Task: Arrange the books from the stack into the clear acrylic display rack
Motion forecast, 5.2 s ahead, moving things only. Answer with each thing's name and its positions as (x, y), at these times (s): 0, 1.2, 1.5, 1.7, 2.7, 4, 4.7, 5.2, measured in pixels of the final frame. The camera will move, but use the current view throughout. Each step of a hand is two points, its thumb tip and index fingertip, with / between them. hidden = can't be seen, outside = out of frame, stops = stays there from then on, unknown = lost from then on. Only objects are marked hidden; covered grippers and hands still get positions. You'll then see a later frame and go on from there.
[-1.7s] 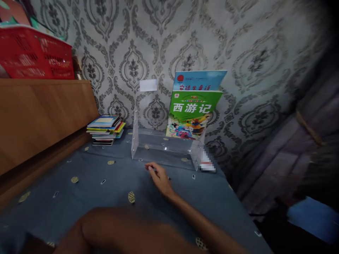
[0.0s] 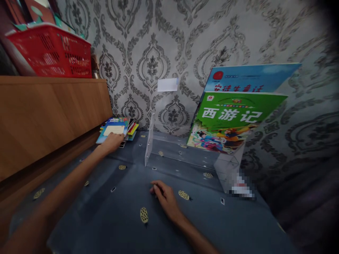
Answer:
blue picture book with carp cover: (113, 131) (131, 181) (138, 201) (140, 204) (158, 219) (154, 215) stops
right hand: (153, 184)/(149, 185) (163, 183)/(159, 180) (171, 193)/(165, 190) (174, 203)/(167, 200) (174, 218)/(166, 214) (178, 217)/(168, 222) (182, 218)/(171, 220) (172, 218)/(168, 219)

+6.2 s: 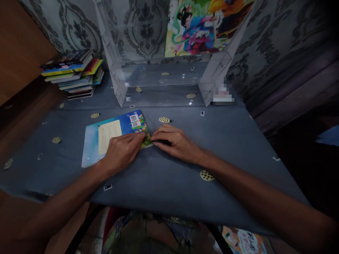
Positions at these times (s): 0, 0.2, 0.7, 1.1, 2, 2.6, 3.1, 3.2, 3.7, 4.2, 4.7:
left hand: (143, 141)/(146, 135) (142, 141)/(146, 135) (144, 144)/(148, 137) (146, 145)/(148, 137) (144, 144)/(148, 138) (141, 142)/(147, 137) (143, 144)/(147, 138) (144, 144)/(147, 138) (144, 147)/(150, 141) (142, 149)/(150, 143) (143, 149)/(147, 145)
right hand: (154, 142)/(148, 143) (154, 143)/(148, 144) (153, 141)/(150, 145) (153, 141)/(150, 144) (154, 140)/(151, 143) (152, 144)/(151, 147) (154, 145)/(152, 148) (154, 145)/(154, 150) (156, 148)/(154, 150) (157, 149)/(153, 150) (157, 150)/(143, 142)

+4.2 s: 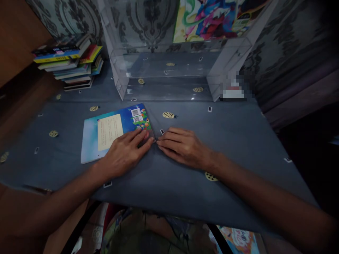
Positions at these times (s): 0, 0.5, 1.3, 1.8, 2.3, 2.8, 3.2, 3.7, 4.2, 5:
blue picture book with carp cover: (117, 132) (115, 132) (116, 133) (113, 138) (113, 169) (115, 196) (116, 198) (109, 144) (135, 111) (143, 103)
left hand: (144, 146)/(152, 139) (145, 146)/(149, 142) (122, 126)/(123, 126) (103, 124)/(105, 124) (95, 161)/(94, 158) (70, 210)/(95, 191) (76, 209)/(88, 192) (54, 159)/(84, 142) (119, 131)/(121, 115) (129, 123)/(130, 113)
right hand: (160, 146)/(156, 147) (160, 148)/(145, 139) (156, 151)/(144, 146) (154, 157)/(146, 149) (158, 173)/(151, 160) (163, 172)/(151, 160) (165, 176)/(150, 162) (161, 155)/(156, 153) (163, 146)/(160, 146) (172, 136)/(172, 139)

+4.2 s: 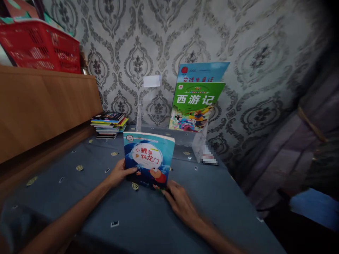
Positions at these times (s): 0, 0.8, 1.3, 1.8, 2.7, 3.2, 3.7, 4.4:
blue picture book with carp cover: (148, 159) (153, 156) (167, 153) (166, 157) (172, 154) (182, 151) (197, 133) (172, 149)
right hand: (164, 190)/(161, 190) (170, 184)/(170, 186) (186, 172)/(182, 167) (186, 172)/(183, 169) (187, 172)/(183, 167) (191, 168)/(188, 167) (202, 152)/(199, 151) (190, 175)/(189, 175)

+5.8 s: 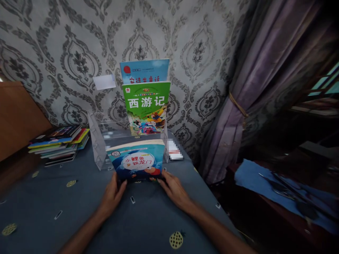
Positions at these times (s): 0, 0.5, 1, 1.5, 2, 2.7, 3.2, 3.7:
blue picture book with carp cover: (138, 162) (138, 161) (142, 159) (149, 119) (149, 91) (148, 99) (147, 103) (145, 110)
left hand: (125, 180)/(123, 171) (122, 176)/(122, 174) (124, 174)/(126, 172) (125, 138)/(126, 128) (125, 110)/(126, 101) (128, 115)/(128, 110) (128, 119)/(128, 116) (128, 121)/(126, 118)
right hand: (158, 179)/(156, 179) (159, 178)/(158, 182) (161, 177)/(161, 181) (165, 143)/(164, 145) (162, 113)/(159, 111) (161, 117)/(158, 115) (161, 119)/(161, 116) (164, 118)/(165, 108)

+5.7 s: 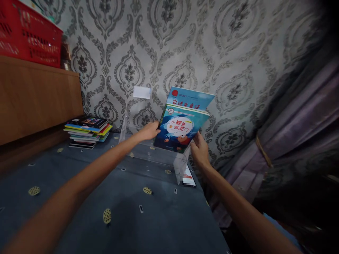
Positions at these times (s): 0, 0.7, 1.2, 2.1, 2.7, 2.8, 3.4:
left hand: (159, 131)/(158, 129) (152, 138)/(155, 135) (131, 173)/(136, 175) (100, 130)/(102, 124) (97, 132)/(94, 129) (96, 133)/(93, 129) (82, 135)/(88, 127)

